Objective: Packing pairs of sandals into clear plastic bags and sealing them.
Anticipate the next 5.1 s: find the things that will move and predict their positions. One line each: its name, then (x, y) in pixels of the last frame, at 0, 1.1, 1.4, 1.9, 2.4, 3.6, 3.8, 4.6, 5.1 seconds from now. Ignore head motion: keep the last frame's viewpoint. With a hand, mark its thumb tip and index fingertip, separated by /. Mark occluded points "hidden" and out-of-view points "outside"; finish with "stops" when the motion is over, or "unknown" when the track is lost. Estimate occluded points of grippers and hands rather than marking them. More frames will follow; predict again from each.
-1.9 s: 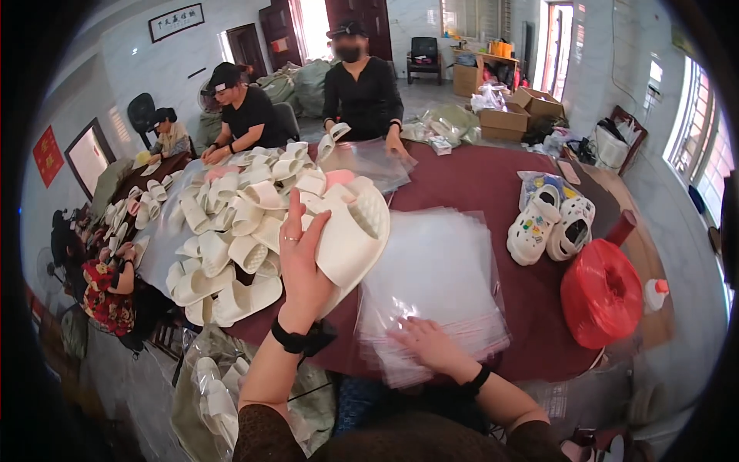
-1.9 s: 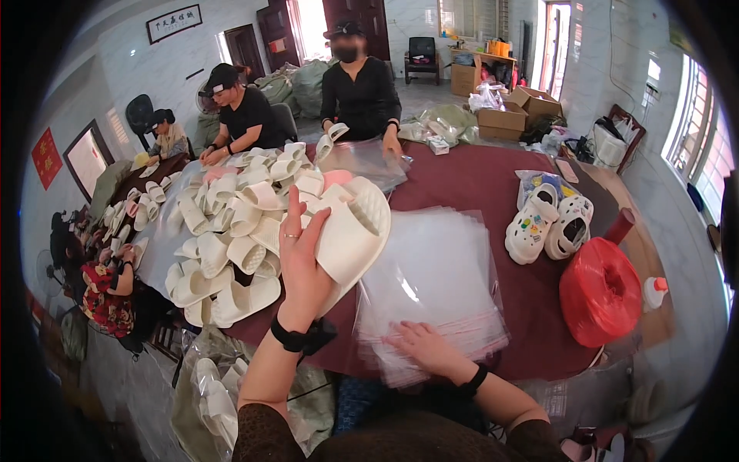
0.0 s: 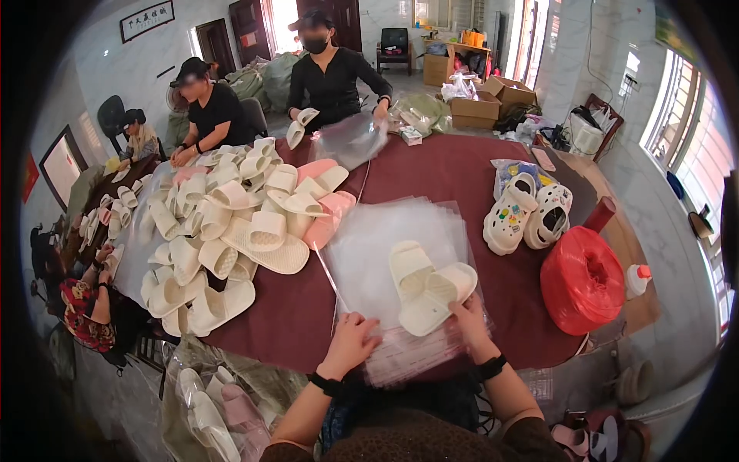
pair of cream slide sandals: (428, 289) (424, 280) (459, 263) (465, 316) (463, 322) (425, 333) (418, 330) (406, 304) (408, 279)
left hand: (379, 336)/(374, 318) (382, 358)/(375, 329) (386, 353)/(382, 326) (392, 331)/(391, 322) (388, 329)/(390, 321) (393, 341)/(420, 318) (395, 345)/(425, 321) (389, 349)/(423, 327) (370, 355)/(400, 334)
right hand: (452, 301)/(458, 285) (423, 273)/(435, 274) (469, 260)/(474, 267) (480, 310)/(482, 309) (472, 317)/(476, 312) (426, 323)/(434, 321) (421, 323)/(430, 319) (414, 305)/(423, 306) (407, 278)/(419, 277)

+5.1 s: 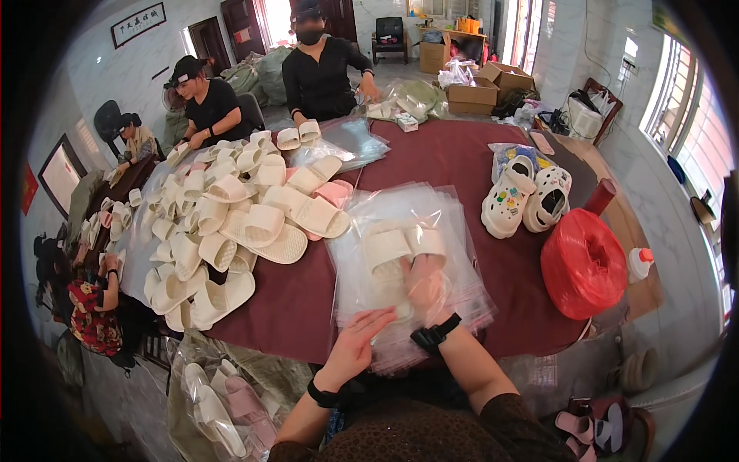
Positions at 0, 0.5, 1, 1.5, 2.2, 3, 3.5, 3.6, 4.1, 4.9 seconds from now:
pair of cream slide sandals: (404, 264) (397, 279) (397, 279) (397, 279) (397, 279) (404, 277) (415, 267) (421, 272) (378, 287) (213, 413)
clear plastic bag: (402, 266) (402, 267) (401, 275) (400, 274) (399, 267) (405, 262) (415, 251) (421, 256) (380, 272) (217, 413)
left hand: (368, 342)/(396, 319) (360, 348)/(344, 315) (344, 347)/(348, 337) (348, 338)/(346, 338) (353, 323)/(344, 327) (387, 302)/(378, 299) (402, 313)/(402, 297) (401, 318)/(404, 301) (383, 344)/(387, 327) (221, 436)/(222, 442)
right hand: (404, 264)/(416, 262) (467, 325)/(462, 308) (474, 323)/(470, 317) (467, 304)/(469, 304) (436, 308)/(436, 294) (432, 309)/(448, 285) (439, 307)/(472, 270) (443, 310)/(468, 276) (417, 330)/(419, 303) (425, 316)/(423, 305)

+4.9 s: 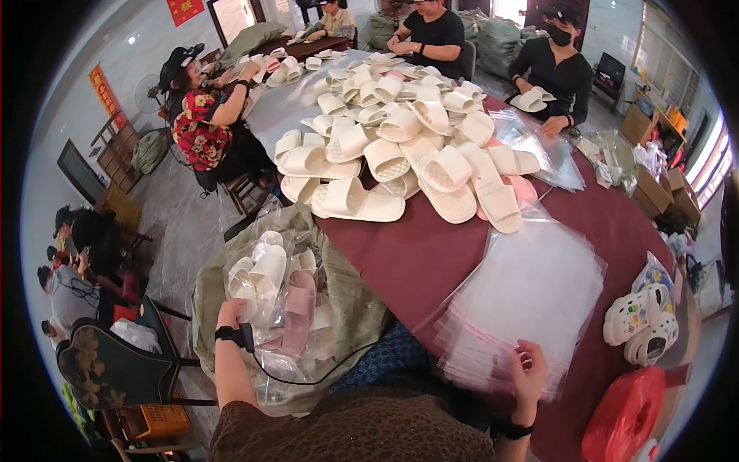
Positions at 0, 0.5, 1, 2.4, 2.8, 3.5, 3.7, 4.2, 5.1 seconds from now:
pair of cream slide sandals: (342, 187) (342, 187) (338, 176) (528, 331) (519, 332) (538, 332) (537, 339) (567, 356) (558, 397)
left hand: (244, 302)/(240, 307) (343, 233)/(311, 208) (331, 179)/(324, 164) (495, 310)/(502, 273) (491, 308)/(501, 280) (496, 328)/(506, 285) (488, 333)/(501, 300) (479, 345)/(493, 334) (499, 323)/(502, 321)
right hand: (514, 355)/(520, 345) (517, 363)/(529, 352) (506, 376)/(528, 360) (526, 373)/(535, 364) (509, 328)/(522, 336) (543, 327)/(547, 335) (541, 332)/(547, 340) (575, 359)/(569, 366) (565, 405)/(558, 405)

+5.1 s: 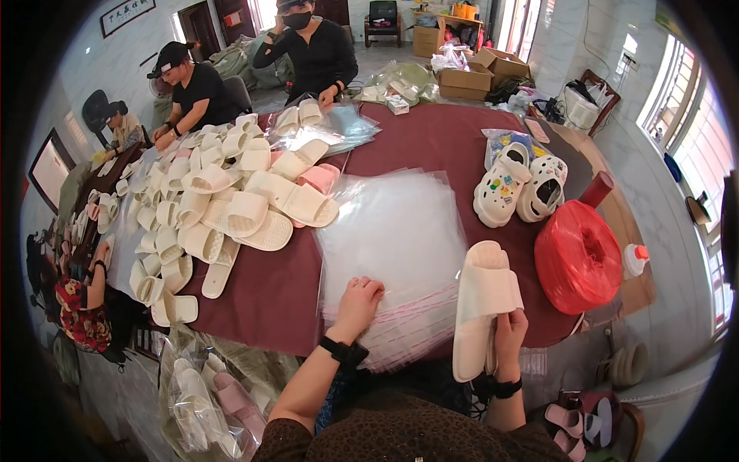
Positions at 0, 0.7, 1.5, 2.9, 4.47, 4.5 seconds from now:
pair of cream slide sandals: (486, 306) (402, 342) (431, 324) (394, 281) (352, 301) (353, 300)
clear plastic bag: (393, 259) (396, 256) (399, 259) (389, 267) (357, 284) (358, 283)
left hand: (380, 294)/(381, 290) (383, 297)/(387, 287) (377, 292)/(383, 270) (384, 306)/(390, 287) (315, 315)/(303, 304) (317, 314)/(308, 304)
right hand: (503, 304)/(497, 308) (427, 340)/(420, 327) (436, 324)/(443, 319) (408, 283)/(414, 273) (502, 278)/(517, 250) (497, 281)/(509, 251)

